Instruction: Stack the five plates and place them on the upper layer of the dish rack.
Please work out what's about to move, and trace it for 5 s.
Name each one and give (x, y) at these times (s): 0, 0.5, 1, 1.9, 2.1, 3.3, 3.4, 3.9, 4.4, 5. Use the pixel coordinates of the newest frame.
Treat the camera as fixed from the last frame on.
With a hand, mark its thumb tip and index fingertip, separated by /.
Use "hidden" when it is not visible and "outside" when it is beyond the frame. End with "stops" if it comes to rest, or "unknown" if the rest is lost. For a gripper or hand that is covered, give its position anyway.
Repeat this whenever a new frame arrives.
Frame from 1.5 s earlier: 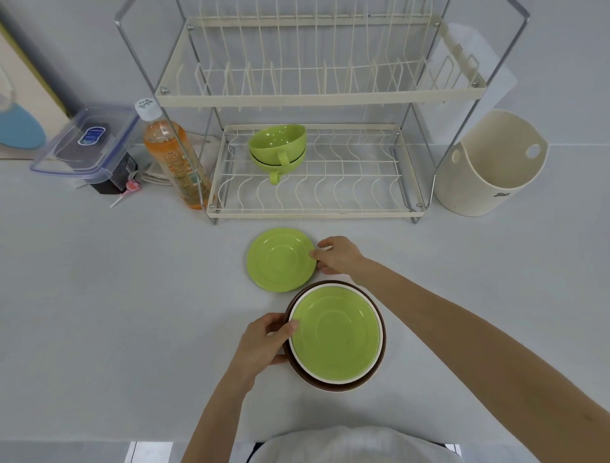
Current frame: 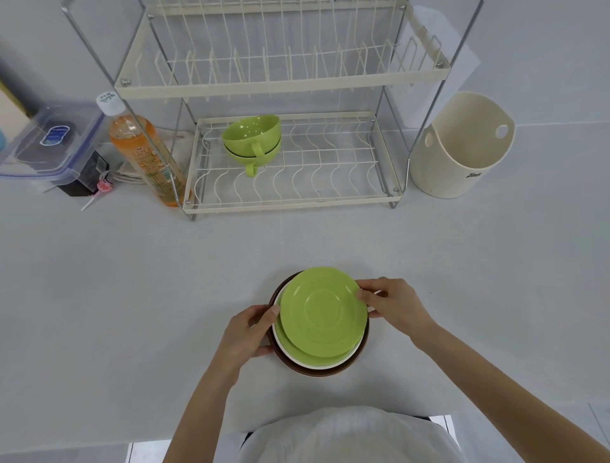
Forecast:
small green saucer: (323, 311) (317, 319) (319, 317) (325, 274) (332, 234) (351, 4) (350, 28) (351, 43) (361, 25) (359, 25)
stack of green, white and brown plates: (317, 323) (317, 322) (317, 322) (324, 279) (329, 241) (346, 13) (344, 36) (345, 47) (356, 29) (353, 27)
left hand: (276, 304)/(276, 302) (279, 313)/(277, 304) (284, 312)/(277, 304) (287, 269)/(283, 265) (287, 231)/(283, 226) outside (318, 5)/(303, 3) (322, 10)/(305, 7) outside (472, 15)/outside
right hand: (359, 291)/(350, 282) (351, 296)/(352, 277) (356, 302)/(349, 308) (363, 263)/(360, 257) (375, 219)/(370, 213) outside (398, 9)/(392, 3) (399, 22)/(393, 10) outside (542, 41)/outside

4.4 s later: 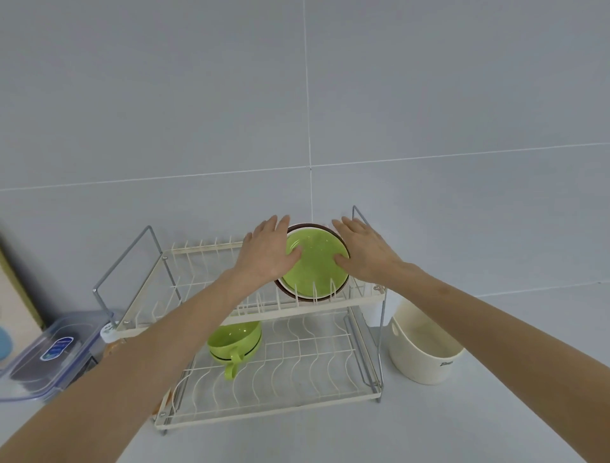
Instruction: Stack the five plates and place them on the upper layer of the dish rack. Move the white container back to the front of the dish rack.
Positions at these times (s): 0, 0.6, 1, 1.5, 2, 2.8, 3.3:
white container with handle holes: (425, 344) (425, 344) (425, 344) (425, 344) (428, 327) (405, 433) (341, 439)
left hand: (300, 245)/(284, 212) (372, 288)/(349, 236) (434, 352)/(407, 298) (439, 360)/(402, 328) (414, 343)/(400, 322) outside/(362, 417) outside/(303, 426)
right hand: (335, 253)/(333, 216) (434, 290)/(434, 240) (480, 337)/(479, 288) (468, 348)/(474, 313) (461, 323)/(448, 314) (458, 437)/(435, 417) (388, 444)/(372, 415)

